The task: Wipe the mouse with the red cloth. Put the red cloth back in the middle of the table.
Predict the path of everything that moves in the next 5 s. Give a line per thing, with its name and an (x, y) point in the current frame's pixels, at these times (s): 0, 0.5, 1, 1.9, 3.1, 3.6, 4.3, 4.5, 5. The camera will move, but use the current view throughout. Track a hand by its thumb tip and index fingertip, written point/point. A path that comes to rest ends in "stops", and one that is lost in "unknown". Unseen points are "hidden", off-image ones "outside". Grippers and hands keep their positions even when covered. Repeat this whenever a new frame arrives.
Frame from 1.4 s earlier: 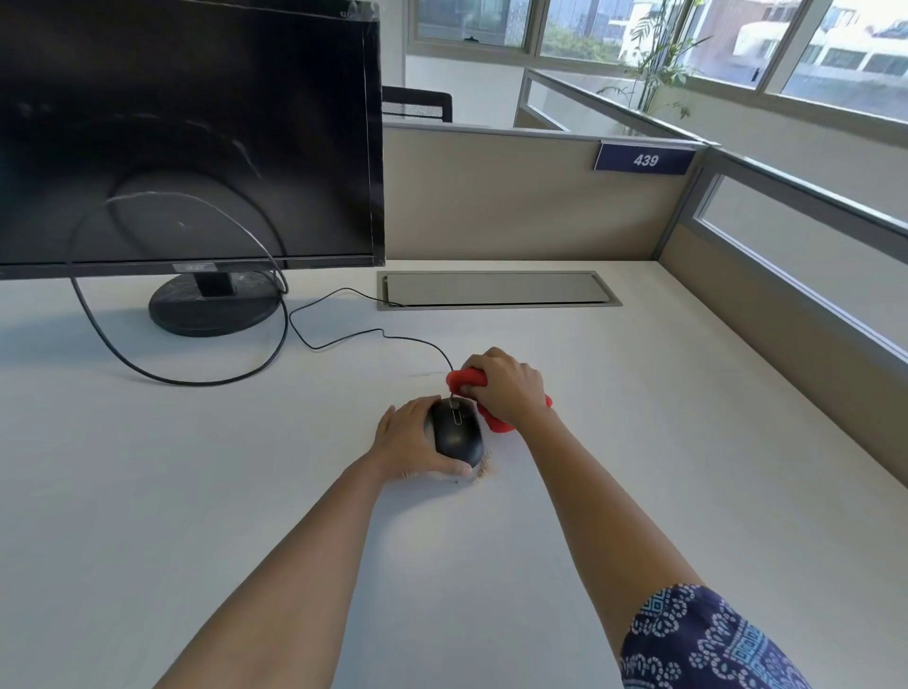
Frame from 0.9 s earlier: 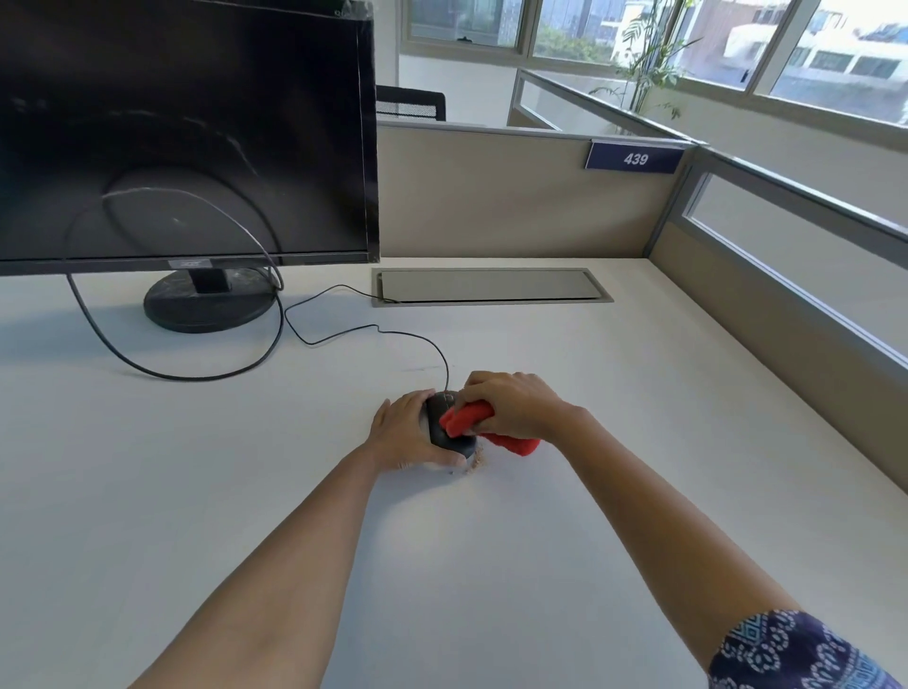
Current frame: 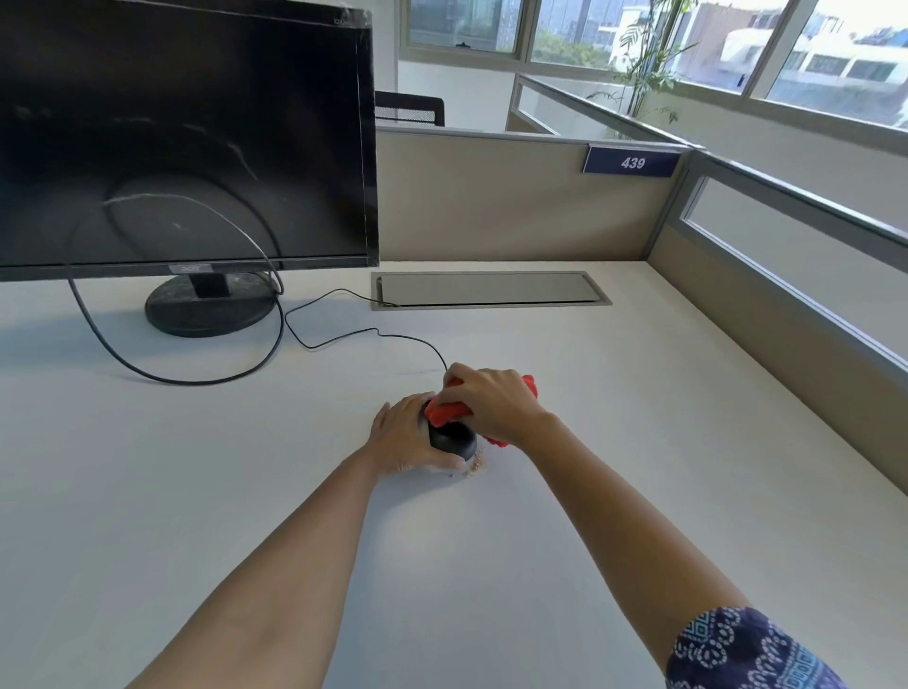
red cloth: (475, 409) (488, 413) (487, 443) (504, 365) (490, 333) (498, 327) (552, 327) (566, 341) (589, 332)
left hand: (468, 460)/(449, 408) (467, 461)/(435, 395) (466, 459)/(436, 393) (439, 355)/(433, 351) (463, 293)/(481, 317) (455, 258)/(467, 280) (505, 294)/(525, 308) (531, 338)/(522, 304) (541, 329)/(546, 287)
right hand: (449, 410)/(437, 403) (460, 390)/(462, 381) (467, 434)/(458, 422) (536, 340)/(498, 334) (490, 334)/(494, 330) (566, 291)/(526, 350) (599, 297)/(592, 298) (597, 311)/(598, 312) (622, 314)/(618, 308)

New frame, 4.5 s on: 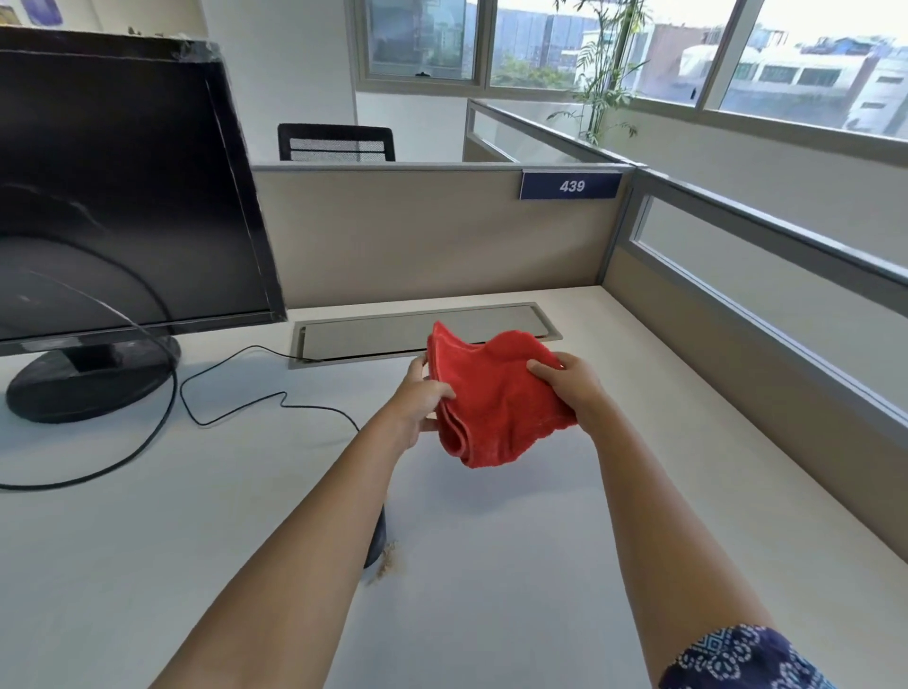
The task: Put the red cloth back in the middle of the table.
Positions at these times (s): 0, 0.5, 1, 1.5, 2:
red cloth: (497, 396) (528, 380) (531, 381) (539, 382) (531, 386)
left hand: (451, 400)/(444, 357) (472, 382)/(476, 331) (486, 382)/(478, 341) (523, 364)/(510, 332) (507, 380)/(490, 356)
right hand: (529, 360)/(534, 358) (563, 356)/(560, 348) (568, 362)/(567, 354) (554, 356)/(552, 341) (546, 372)/(550, 354)

